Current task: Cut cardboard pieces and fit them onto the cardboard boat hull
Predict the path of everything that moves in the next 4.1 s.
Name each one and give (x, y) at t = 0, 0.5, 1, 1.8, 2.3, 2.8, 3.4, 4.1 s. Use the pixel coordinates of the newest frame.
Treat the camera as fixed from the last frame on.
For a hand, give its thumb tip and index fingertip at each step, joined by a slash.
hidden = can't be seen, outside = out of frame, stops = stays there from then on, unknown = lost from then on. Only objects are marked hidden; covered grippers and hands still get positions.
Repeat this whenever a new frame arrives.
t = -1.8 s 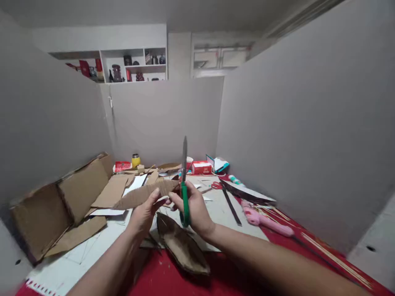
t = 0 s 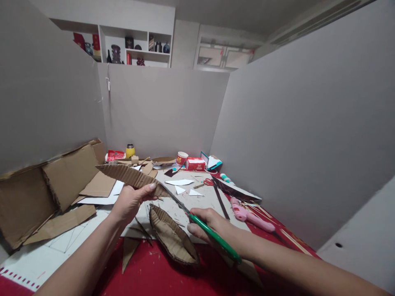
leaf-shaped corrugated cardboard piece: (132, 178) (133, 178) (138, 181) (145, 185) stops
left hand: (156, 185)/(156, 182) (156, 184)/(155, 182) (162, 190)/(162, 188) (161, 191)/(161, 188) (159, 188)/(161, 185) (161, 191)/(161, 185) stops
right hand: (185, 227)/(198, 231) (184, 227)/(198, 230) (184, 228)/(199, 232) (187, 228)/(201, 229) (191, 225)/(195, 222) (190, 228)/(201, 228) (192, 227)/(201, 227) (192, 226)/(199, 225)

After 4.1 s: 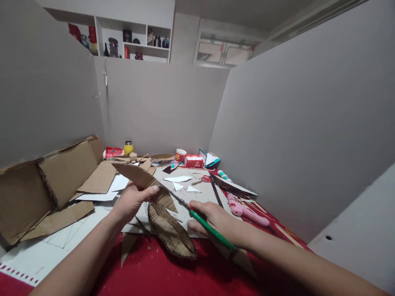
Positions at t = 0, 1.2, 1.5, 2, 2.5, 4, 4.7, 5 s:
large scissors with green and orange handles: (192, 213) (190, 209) (194, 207) (190, 209) (196, 194) (201, 199) stops
leaf-shaped corrugated cardboard piece: (145, 181) (158, 195) (152, 185) (156, 188) (156, 187) (163, 215) (158, 212) (159, 212)
cardboard boat hull: (172, 232) (172, 232) (172, 232) (172, 232) (172, 232) (172, 232) (172, 232) (159, 212)
left hand: (160, 187)/(160, 185) (162, 188)/(162, 185) (153, 179)/(154, 179) (159, 185)/(158, 182) (156, 180)/(156, 181) (155, 192)/(154, 195) (152, 186)/(152, 196) (153, 187)/(156, 192)
right hand: (189, 221)/(197, 220) (183, 218)/(194, 216) (189, 215)/(195, 213) (184, 218)/(197, 217) (191, 201)/(201, 206) (161, 194)/(163, 194) (158, 199)/(162, 200) (160, 202)/(160, 199)

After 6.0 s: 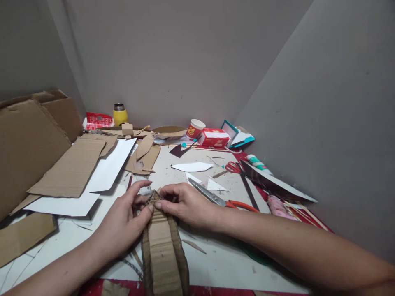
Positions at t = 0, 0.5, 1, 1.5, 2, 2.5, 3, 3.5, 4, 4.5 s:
leaf-shaped corrugated cardboard piece: (162, 245) (155, 246) (157, 246) (152, 262) outside (149, 260) (156, 256) (145, 241) (137, 242) (128, 242)
cardboard boat hull: (164, 247) (155, 249) (157, 249) (152, 270) outside hidden outside outside outside outside
left hand: (155, 204)/(153, 182) (163, 207)/(166, 193) (164, 217)/(170, 197) (166, 219)/(172, 203) (171, 233)/(180, 222) (147, 213)/(147, 186) (159, 221)/(156, 200) (135, 200)/(138, 178) (138, 203)/(151, 202) (124, 193)/(138, 199)
right hand: (157, 205)/(162, 211) (163, 202)/(161, 197) (159, 200)/(159, 204) (157, 204)/(153, 205) (164, 219)/(160, 223) outside/(150, 262) (153, 279)/(153, 261) (153, 285)/(153, 283) (152, 264)/(158, 293) outside

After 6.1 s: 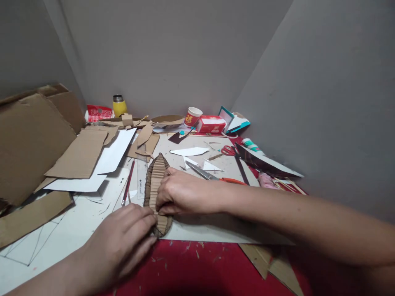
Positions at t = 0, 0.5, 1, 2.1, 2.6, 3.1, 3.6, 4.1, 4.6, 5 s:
leaf-shaped corrugated cardboard piece: (157, 190) (156, 184) (157, 182) (174, 194) (184, 213) (186, 219) (182, 213) (147, 171) (151, 186) (153, 188)
cardboard boat hull: (156, 193) (156, 187) (156, 185) (174, 195) (184, 212) (186, 217) (182, 214) (148, 175) (152, 190) (153, 192)
left hand: (148, 235)/(160, 222) (159, 219)/(168, 224) (162, 217)/(166, 229) (163, 261)/(186, 252) (191, 247)/(178, 201) (195, 242)/(190, 212) (173, 182)/(206, 196) (133, 159)/(156, 162) (139, 166)/(159, 168) (138, 167)/(159, 166)
right hand: (163, 212)/(163, 214) (162, 210)/(165, 209) (161, 207)/(162, 208) (174, 176)/(171, 169) (195, 192)/(189, 177) (191, 198)/(183, 178) (181, 192)/(177, 187) (177, 223)/(172, 197) (166, 226)/(165, 220) (172, 229)/(170, 224)

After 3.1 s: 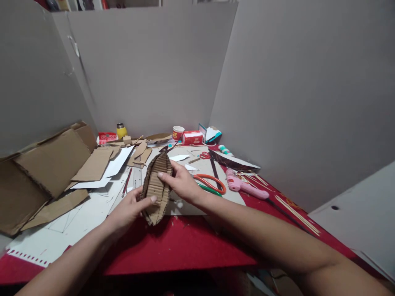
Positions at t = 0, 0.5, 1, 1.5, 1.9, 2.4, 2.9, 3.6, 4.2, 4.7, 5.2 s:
leaf-shaped corrugated cardboard piece: (157, 187) (156, 186) (138, 168) (140, 175) (140, 175) (140, 174) (156, 181) (163, 186) (162, 198) (160, 202) (160, 207)
cardboard boat hull: (157, 187) (156, 187) (139, 170) (140, 177) (140, 177) (140, 175) (156, 181) (162, 186) (162, 198) (160, 202) (160, 207)
left hand: (159, 196)/(161, 187) (149, 168)/(169, 176) (130, 161)/(144, 162) (134, 166)/(146, 166) (133, 165)/(145, 164) (134, 163)/(145, 160) (151, 164)/(166, 175) (157, 168)/(171, 171) (169, 176)/(170, 172) (153, 161)/(171, 166) (152, 167)/(157, 163)
right hand: (158, 174)/(155, 167) (154, 174)/(154, 174) (150, 187)/(147, 174) (146, 192)/(146, 191) (148, 192)/(147, 190) (147, 198)/(147, 197) (166, 152)/(161, 145) (170, 152)/(162, 149) (165, 160)/(160, 160) (162, 161)/(154, 158) (162, 166)/(152, 164)

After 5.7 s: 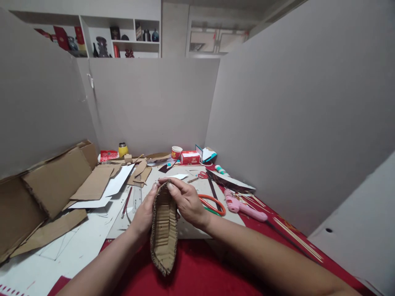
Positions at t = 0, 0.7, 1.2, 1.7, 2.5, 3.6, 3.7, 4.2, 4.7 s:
leaf-shaped corrugated cardboard piece: (164, 229) (165, 225) (164, 224) (163, 222) (164, 223) (163, 223) (162, 222) (142, 201) (142, 201)
cardboard boat hull: (164, 229) (165, 225) (164, 224) (163, 222) (164, 223) (163, 222) (162, 221) (141, 201) (141, 200)
right hand: (168, 185)/(157, 182) (165, 187)/(157, 184) (163, 192)/(154, 184) (160, 195)/(154, 176) (159, 194)/(153, 178) (160, 189)/(155, 187) (159, 189)/(155, 181) (149, 225)/(145, 221) (149, 223)/(148, 221)

